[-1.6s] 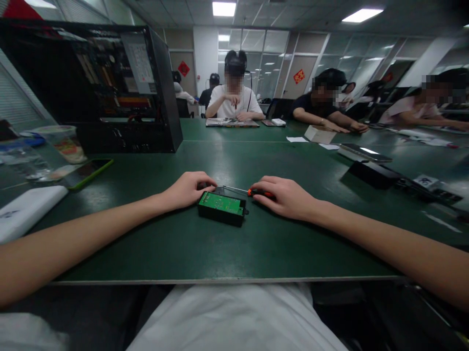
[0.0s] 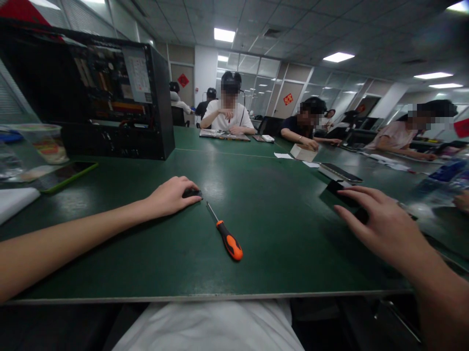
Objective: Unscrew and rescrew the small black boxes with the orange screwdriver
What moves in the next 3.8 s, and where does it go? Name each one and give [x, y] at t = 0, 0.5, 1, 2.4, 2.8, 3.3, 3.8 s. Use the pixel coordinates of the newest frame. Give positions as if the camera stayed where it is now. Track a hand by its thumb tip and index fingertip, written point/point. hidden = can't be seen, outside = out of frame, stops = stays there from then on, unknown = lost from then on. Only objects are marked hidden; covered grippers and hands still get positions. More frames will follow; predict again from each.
orange and black screwdriver: [226, 234] [226, 234] [226, 234] [226, 234] [206, 264] [208, 256] [209, 258]
small black box with green circuit board: [378, 219] [371, 226] stops
flat black box lid: [191, 193] [189, 190] [187, 193] [223, 216] [256, 186] [390, 213] [391, 219]
left hand: [203, 199]/[199, 194] [203, 199]/[199, 192] [200, 199]/[198, 198] [217, 227]/[218, 229] [211, 272]/[213, 259] [214, 254]/[210, 245] [213, 252]/[211, 246]
right hand: [337, 210]/[333, 194] [227, 215]/[221, 204] [231, 233]/[219, 223] [221, 201]/[203, 206] [274, 197]/[258, 182] [389, 222]/[391, 213] [387, 219]/[390, 213]

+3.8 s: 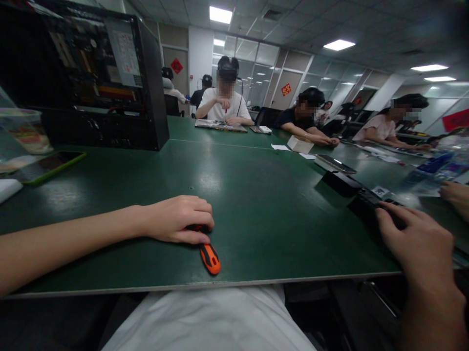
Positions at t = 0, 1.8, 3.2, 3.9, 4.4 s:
orange and black screwdriver: [206, 248] [206, 247] [207, 245] [213, 200] [218, 192]
flat black box lid: [385, 207] [367, 202] stops
small black box: [341, 184] [341, 184] [324, 178] [212, 211] [216, 205]
left hand: [210, 241]/[208, 236] [209, 237]/[208, 234] [204, 246]/[209, 231] [205, 207]/[211, 201] [208, 202]/[215, 193]
right hand: [378, 207]/[380, 202] [355, 204]/[360, 195] [326, 179]/[331, 174] [223, 223]/[220, 203] [229, 197]/[225, 195]

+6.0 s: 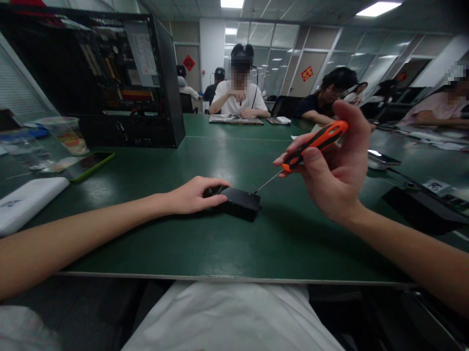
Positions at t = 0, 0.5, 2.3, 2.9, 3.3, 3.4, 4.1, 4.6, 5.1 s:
orange and black screwdriver: [299, 158] [289, 162] [264, 153] [246, 162] stops
right hand: [304, 154]/[326, 112] [290, 164]/[309, 126] [249, 154]/[249, 143] [242, 175]/[240, 170] [240, 165]/[238, 172] [241, 164]/[239, 171] [245, 165]/[241, 167] [244, 162]/[240, 167] [242, 159]/[239, 165]

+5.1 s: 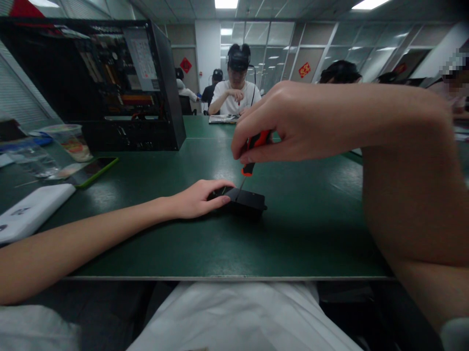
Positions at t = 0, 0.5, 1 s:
orange and black screwdriver: [251, 163] [233, 161] [228, 153]
right hand: [246, 158]/[244, 164] [211, 153]/[211, 157] [206, 139]/[211, 144]

